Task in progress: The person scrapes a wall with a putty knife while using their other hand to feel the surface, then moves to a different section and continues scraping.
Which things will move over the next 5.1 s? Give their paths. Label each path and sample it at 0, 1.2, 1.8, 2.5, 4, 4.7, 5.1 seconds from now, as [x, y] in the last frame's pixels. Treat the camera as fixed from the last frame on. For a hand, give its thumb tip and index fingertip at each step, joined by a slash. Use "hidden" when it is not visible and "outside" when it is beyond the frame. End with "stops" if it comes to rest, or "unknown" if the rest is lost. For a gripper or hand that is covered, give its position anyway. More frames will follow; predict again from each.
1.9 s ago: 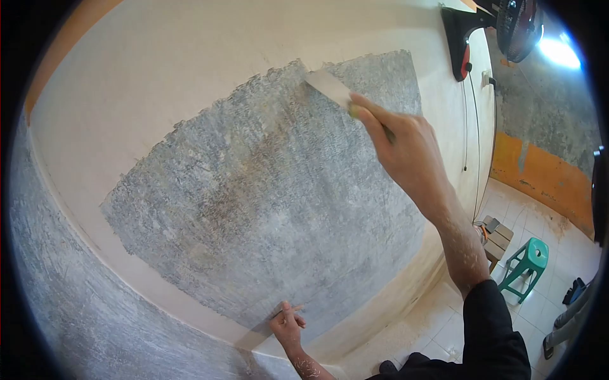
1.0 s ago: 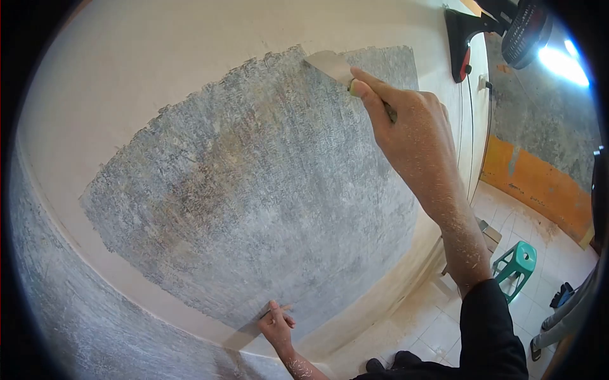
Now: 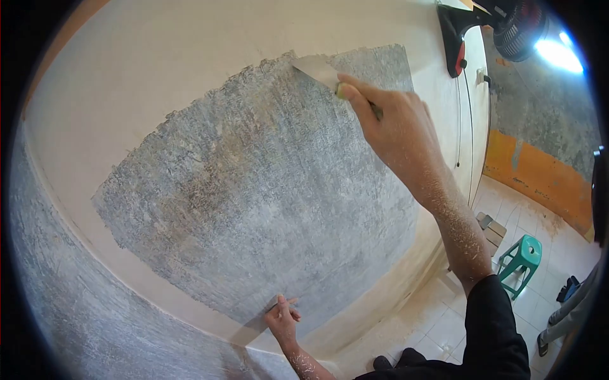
putty knife with green handle: [338, 86] [336, 82] [353, 96] [336, 89] [350, 89] [345, 91] [335, 78]
left hand: [281, 295]/[297, 300] [281, 298]/[297, 303] [282, 297]/[297, 304] [280, 298]/[295, 304] [294, 286]/[308, 294] stops
right hand: [354, 92]/[352, 89] [354, 94]/[350, 88] [365, 94]/[359, 90] [349, 95]/[346, 88] [365, 92]/[357, 85] [359, 94]/[351, 83] [349, 88]/[345, 76]

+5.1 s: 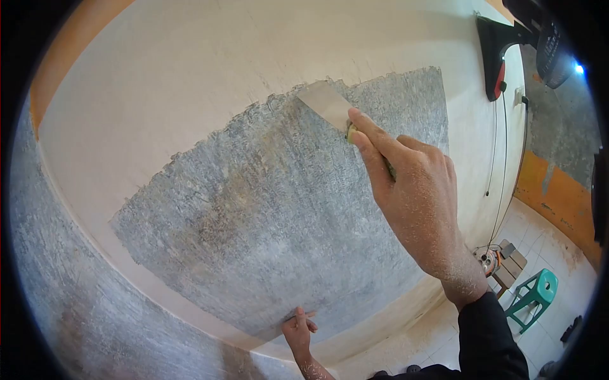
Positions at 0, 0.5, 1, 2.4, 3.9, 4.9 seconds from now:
putty knife with green handle: [349, 126] [342, 128] [322, 137] [398, 202] [397, 134] [385, 123]
left hand: [299, 308]/[314, 315] [299, 309]/[313, 320] [298, 306]/[314, 316] [361, 302]/[365, 297] [405, 155]/[388, 136] [401, 144]/[375, 134]
right hand: [364, 142]/[363, 121] [348, 153]/[357, 131] [332, 157]/[340, 142] [397, 219]/[419, 185] [448, 206]/[453, 182] [461, 171]/[460, 149]

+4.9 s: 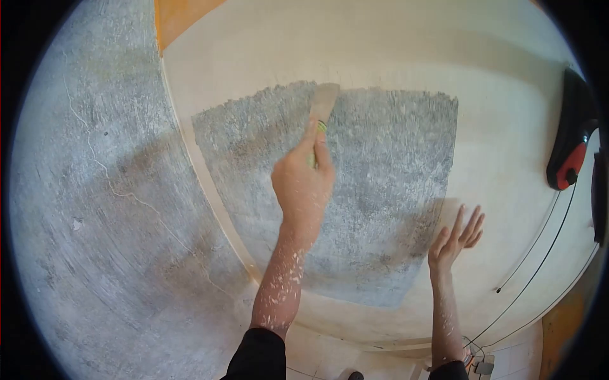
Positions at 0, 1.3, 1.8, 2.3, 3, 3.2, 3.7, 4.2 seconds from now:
putty knife with green handle: [319, 123] [320, 121] [307, 129] [317, 126] [327, 128] stops
left hand: [320, 142]/[311, 129] [322, 138]/[314, 124] [310, 140]/[303, 126] [316, 142]/[311, 126] [329, 148]/[325, 135] stops
right hand: [447, 227]/[464, 206] [399, 229]/[410, 209] [395, 237]/[399, 217] [394, 235]/[397, 215] [389, 240]/[389, 220] stops

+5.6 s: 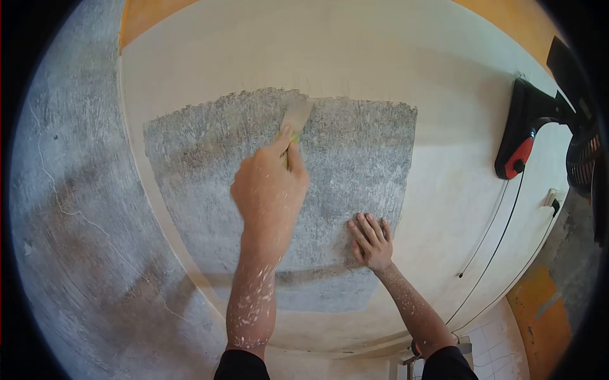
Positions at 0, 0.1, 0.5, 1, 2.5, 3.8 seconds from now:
putty knife with green handle: [290, 133] [295, 128] [296, 136] [292, 129] [280, 126] [307, 134]
left hand: [293, 147]/[285, 135] [296, 141]/[290, 127] [299, 151]/[294, 139] [299, 145]/[293, 132] [283, 141]/[279, 130] [311, 143]/[303, 135]

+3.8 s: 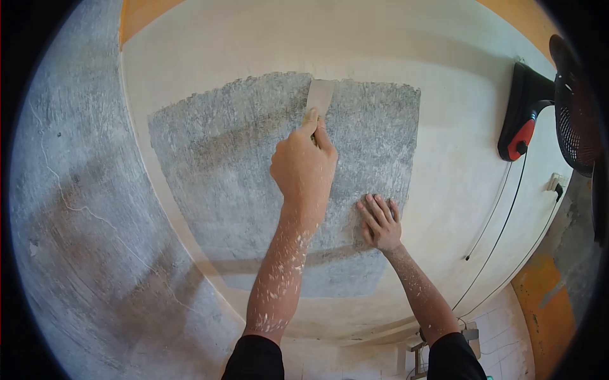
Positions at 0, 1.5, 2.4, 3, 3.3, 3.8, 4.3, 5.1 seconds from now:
putty knife with green handle: [315, 114] [313, 112] [310, 104] [310, 112] [316, 113] [320, 106] [328, 83] [306, 99]
left hand: [320, 123]/[311, 116] [316, 123]/[309, 116] [312, 112]/[306, 106] [318, 126]/[307, 117] [323, 121]/[309, 114] [332, 112]/[314, 111] [338, 97]/[326, 95] [316, 108]/[301, 102]

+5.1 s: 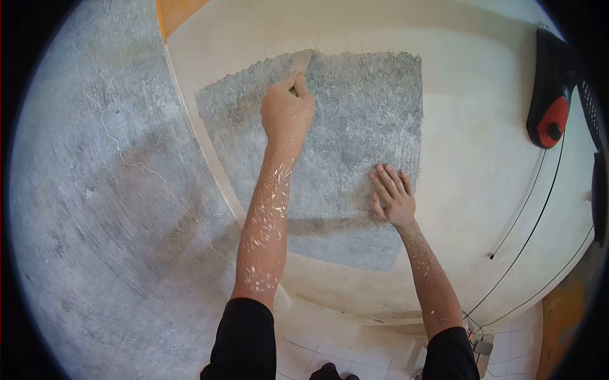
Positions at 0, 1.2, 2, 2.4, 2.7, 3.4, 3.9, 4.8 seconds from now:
putty knife with green handle: [297, 74] [297, 76] [283, 95] [277, 100] [287, 199] [306, 169] [323, 100] [317, 71]
left hand: [302, 80]/[296, 77] [301, 82]/[297, 77] [288, 104]/[283, 96] [277, 113]/[275, 98] [289, 211]/[284, 194] [310, 178]/[316, 180] [311, 102]/[324, 108] [304, 78]/[318, 92]
right hand: [378, 193]/[374, 172] [378, 194]/[375, 174] [378, 193]/[375, 174] [378, 193]/[377, 176] [369, 194]/[380, 175] [359, 221]/[376, 203] [360, 225]/[373, 208] [359, 226]/[375, 209]

